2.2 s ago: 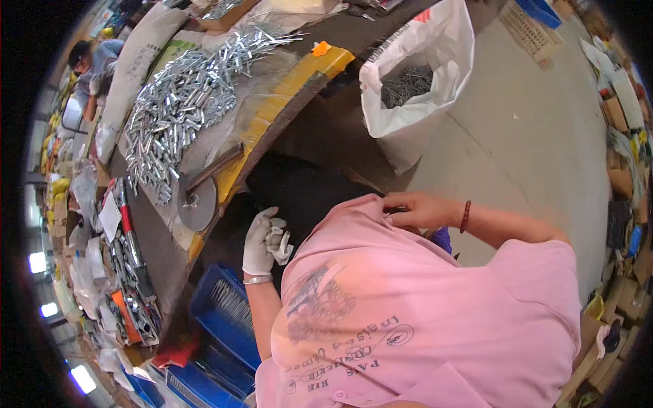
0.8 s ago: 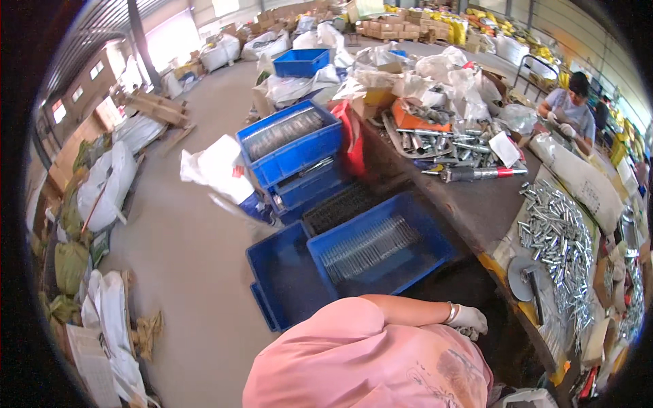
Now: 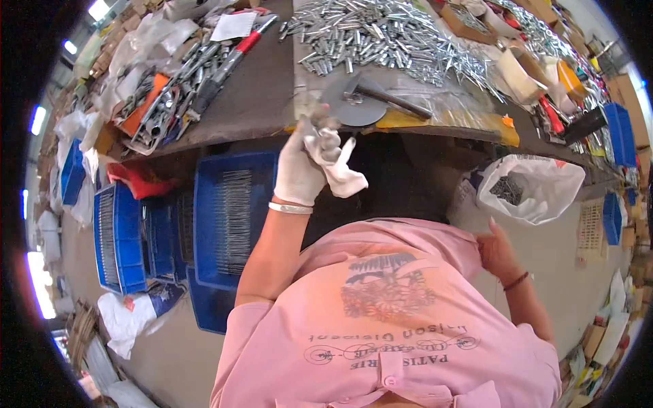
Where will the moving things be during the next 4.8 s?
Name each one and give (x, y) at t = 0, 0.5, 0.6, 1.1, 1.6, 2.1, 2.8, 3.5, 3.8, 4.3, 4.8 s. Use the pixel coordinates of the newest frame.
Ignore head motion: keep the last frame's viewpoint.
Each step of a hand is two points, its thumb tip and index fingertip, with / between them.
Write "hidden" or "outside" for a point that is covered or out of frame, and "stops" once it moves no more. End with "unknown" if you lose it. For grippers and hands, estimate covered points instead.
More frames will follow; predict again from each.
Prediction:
left hand: (325, 126)/(330, 115) (284, 113)/(305, 98) (271, 114)/(282, 105) (329, 159)/(315, 149) (310, 161)/(312, 161) (335, 167)/(334, 160) (328, 165)/(329, 158) (325, 152)/(327, 140) (331, 145)/(338, 135) (343, 151)/(348, 149) (265, 131)/(271, 123)
right hand: (470, 236)/(457, 244) (362, 158)/(351, 142) (357, 141)/(349, 141) (337, 145)/(338, 143) (329, 162)/(332, 179) (311, 162)/(296, 175) (277, 131)/(257, 162) (276, 92)/(250, 90) (269, 54)/(233, 48) (339, 29)/(280, 16) (314, 100)/(264, 87)

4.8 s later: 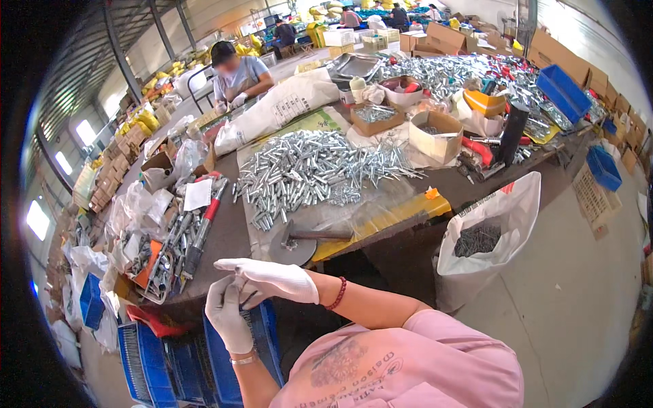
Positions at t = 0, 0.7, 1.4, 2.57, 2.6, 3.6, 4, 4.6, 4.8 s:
left hand: (231, 287)/(234, 280) (280, 308)/(282, 300) (306, 302)/(308, 302) (320, 327)/(316, 326) (318, 326)/(315, 326) (264, 301)/(263, 298) (284, 296)/(274, 289) (314, 298)/(311, 289) (291, 293)/(296, 294)
right hand: (242, 268)/(219, 260) (288, 275)/(217, 313) (280, 337)/(216, 357) (255, 234)/(238, 242) (251, 237)/(238, 241) (247, 271)/(254, 268) (244, 274)/(258, 267) (235, 240)/(230, 222) (246, 229)/(230, 211)

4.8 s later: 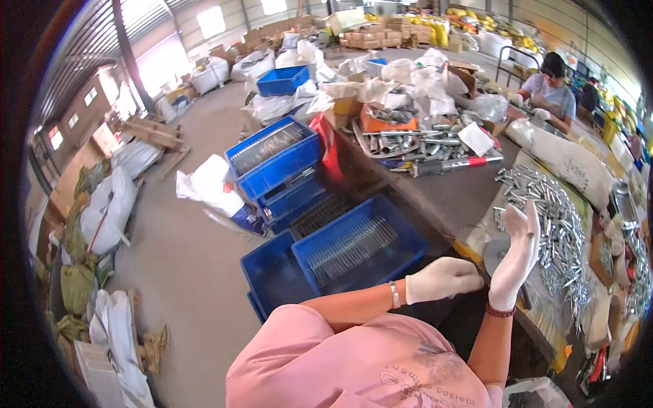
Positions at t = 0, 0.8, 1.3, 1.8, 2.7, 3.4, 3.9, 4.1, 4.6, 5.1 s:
pile of silver metal sleeves: (546, 214) (546, 214) (546, 214) (546, 214) (546, 214) (524, 235) (530, 228) (530, 225) (538, 214) (519, 226)
left hand: (477, 288)/(472, 291) (458, 305)/(463, 310) (455, 322)/(458, 323) (483, 229)/(488, 225) (507, 177)/(508, 171) (512, 182)/(512, 182) (499, 191)/(498, 190) (493, 195)/(494, 196) (482, 223)/(488, 210) (475, 232)/(482, 217)
right hand: (529, 228)/(526, 200) (520, 247)/(496, 227) (477, 281)/(410, 261) (540, 292)/(517, 289) (542, 248)/(541, 232) (525, 178)/(525, 179) (511, 187)/(510, 185) (505, 193)/(503, 190) (493, 217)/(494, 206) (549, 171)/(553, 175)

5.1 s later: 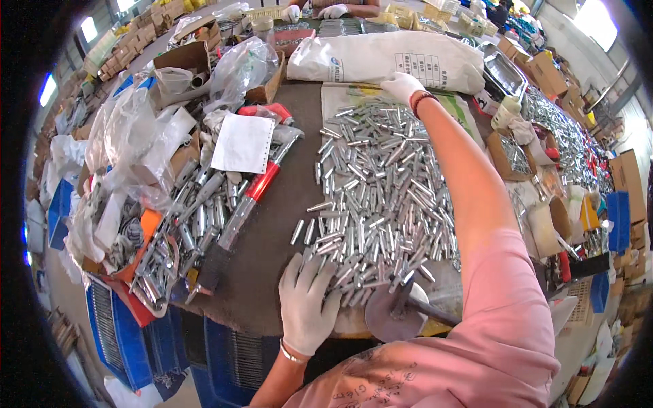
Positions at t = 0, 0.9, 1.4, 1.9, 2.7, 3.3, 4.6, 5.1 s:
pile of silver metal sleeves: (380, 194) (378, 216) (375, 212) (371, 211) (379, 210) (369, 219) stops
left hand: (335, 291)/(329, 266) (327, 289)/(317, 259) (331, 292)/(319, 260) (320, 293)/(307, 263) (314, 285)/(305, 260) (314, 289)/(309, 265) stops
right hand: (379, 85)/(386, 83) (335, 172)/(341, 170) (348, 163)/(351, 160) (314, 111)/(332, 104) (327, 221)/(324, 211) (354, 118)/(362, 111) (353, 136)/(360, 128) (342, 187)/(335, 174)

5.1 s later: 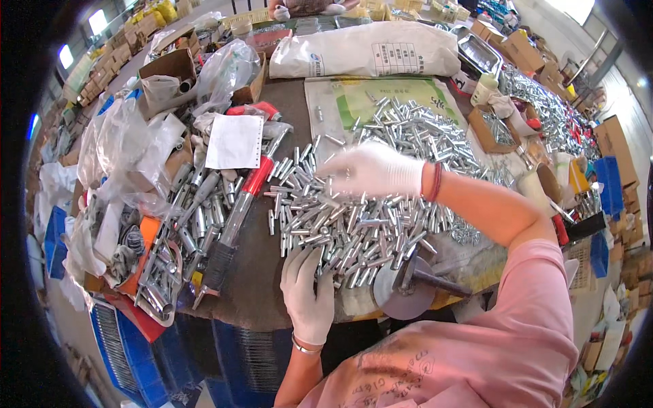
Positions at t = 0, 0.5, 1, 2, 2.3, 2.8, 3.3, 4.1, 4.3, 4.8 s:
pile of silver metal sleeves: (367, 199) (366, 206) (366, 197) (356, 197) (350, 186) (368, 174) (358, 173) stops
pile of thin metal pins: (499, 190) (499, 190) (499, 190) (499, 190) (499, 190) (499, 190) (499, 190) (497, 208) (483, 221) (482, 221)
left hand: (322, 274)/(317, 252) (322, 278)/(318, 257) (322, 275)/(320, 257) (324, 275)/(322, 259) (323, 271)/(322, 257) (311, 262)/(310, 248) (309, 263)/(298, 239) (313, 267)/(297, 244) stops
right hand: (336, 172)/(327, 161) (359, 104)/(365, 99) (341, 170)/(339, 166) (340, 116)/(352, 113) (328, 139)/(330, 132) (336, 221)/(335, 209) (490, 241)/(493, 236) (480, 230)/(483, 224) (486, 192)/(489, 181) (476, 201)/(471, 194)

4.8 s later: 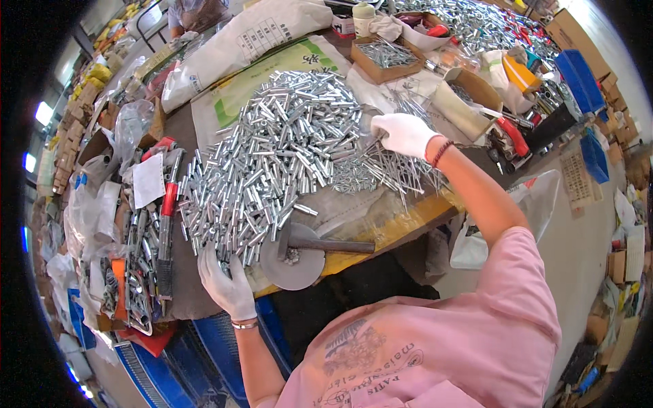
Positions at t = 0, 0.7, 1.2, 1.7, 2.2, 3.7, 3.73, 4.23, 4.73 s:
pile of thin metal pins: (403, 158) (416, 145) stops
thin metal pin: hidden (338, 215) (295, 266) (312, 254) (314, 259) (294, 272) stops
silver metal sleeve: hidden hidden hidden (232, 270) (269, 276) (290, 275) stops
left hand: (231, 259)/(210, 243) (240, 254)/(216, 241) (222, 259)/(203, 246) (235, 273)/(228, 272) (272, 279)/(267, 267) (291, 278)/(288, 275) stops
right hand: (383, 139)/(376, 134) (354, 207)/(351, 207) (308, 261)/(311, 261) (327, 250)/(325, 251) (329, 255)/(324, 256) (364, 200)/(361, 201) (369, 193)/(366, 193) (368, 184)/(362, 184) (358, 196)/(359, 196)

